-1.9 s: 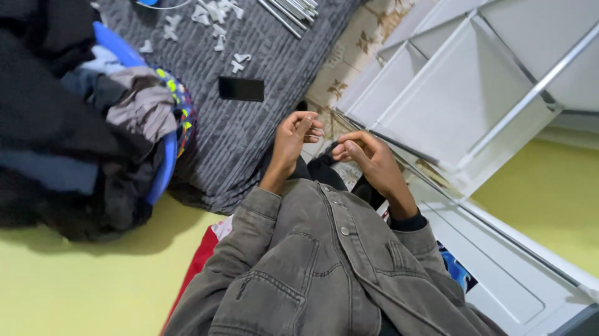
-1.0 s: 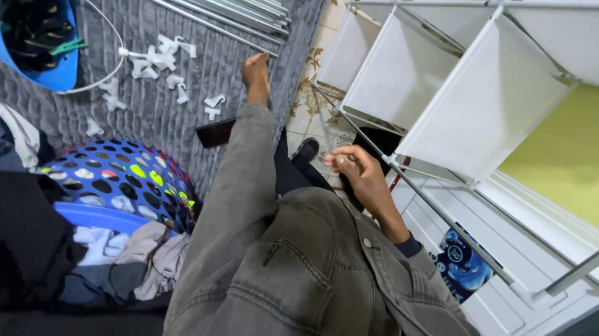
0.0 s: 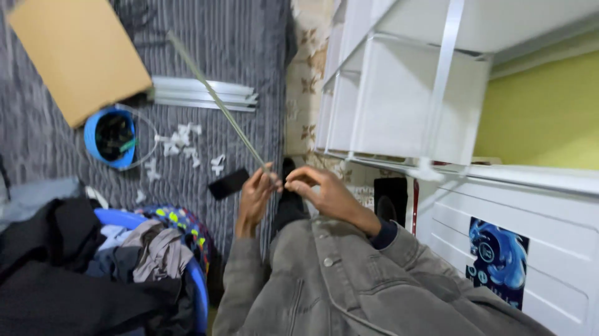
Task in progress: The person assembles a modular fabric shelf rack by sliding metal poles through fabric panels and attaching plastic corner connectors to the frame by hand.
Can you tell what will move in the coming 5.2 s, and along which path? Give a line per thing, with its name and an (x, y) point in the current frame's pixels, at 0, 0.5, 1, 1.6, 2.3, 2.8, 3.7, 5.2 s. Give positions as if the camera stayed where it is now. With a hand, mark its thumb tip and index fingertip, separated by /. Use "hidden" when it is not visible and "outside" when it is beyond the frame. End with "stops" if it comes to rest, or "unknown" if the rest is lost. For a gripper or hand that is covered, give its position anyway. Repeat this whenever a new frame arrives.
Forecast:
silver metal pole: (223, 108) (518, 224) (561, 215) (555, 249) (464, 181) (464, 176) (450, 180) (431, 171)
left hand: (266, 176)/(271, 166) (372, 234)/(379, 222) (398, 175)/(399, 155) (361, 132)/(367, 128) (317, 117)/(327, 135) (318, 119)/(327, 143) (316, 121)/(316, 147) (479, 200)/(464, 180)
right hand: (292, 184)/(288, 180) (408, 246)/(392, 214) (502, 224)/(473, 217) (495, 198)/(463, 185) (419, 149)/(393, 149) (423, 142)/(397, 164) (405, 145)/(377, 171) (571, 222)/(547, 213)

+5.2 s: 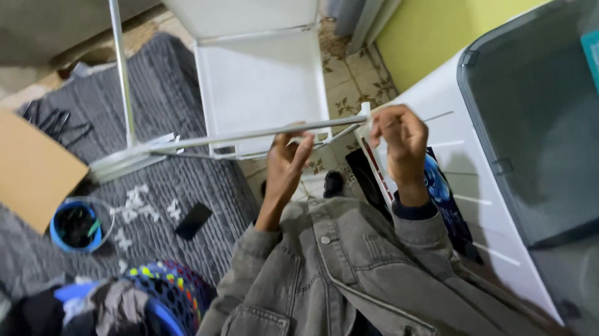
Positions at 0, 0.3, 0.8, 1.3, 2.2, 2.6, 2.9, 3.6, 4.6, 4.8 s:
left hand: (307, 138)/(303, 126) (319, 122)/(320, 111) (312, 122)/(323, 120) (310, 120)/(320, 118) (312, 119)/(320, 119) (314, 121)/(318, 121) (315, 122)/(319, 120) (143, 164)/(135, 158) (135, 127)/(134, 114) (139, 128)/(134, 115)
right hand: (381, 119)/(373, 120) (377, 116)/(368, 100) (379, 114)/(369, 99) (383, 113)/(365, 101) (383, 115)/(365, 102) (376, 115)/(357, 104) (370, 116)/(353, 106) (370, 78)/(349, 78) (354, 67)/(331, 82) (357, 67)/(337, 78)

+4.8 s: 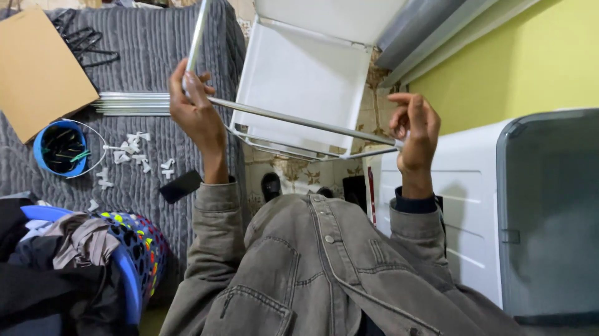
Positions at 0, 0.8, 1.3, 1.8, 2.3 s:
left hand: (192, 75)/(190, 61) (219, 159)/(216, 152) (226, 182)/(227, 176) (196, 153)/(202, 150) (205, 114)/(208, 121)
right hand: (419, 97)/(393, 100) (346, 168)/(341, 167) (285, 178)/(285, 180) (190, 162)/(193, 161) (193, 135)/(197, 135)

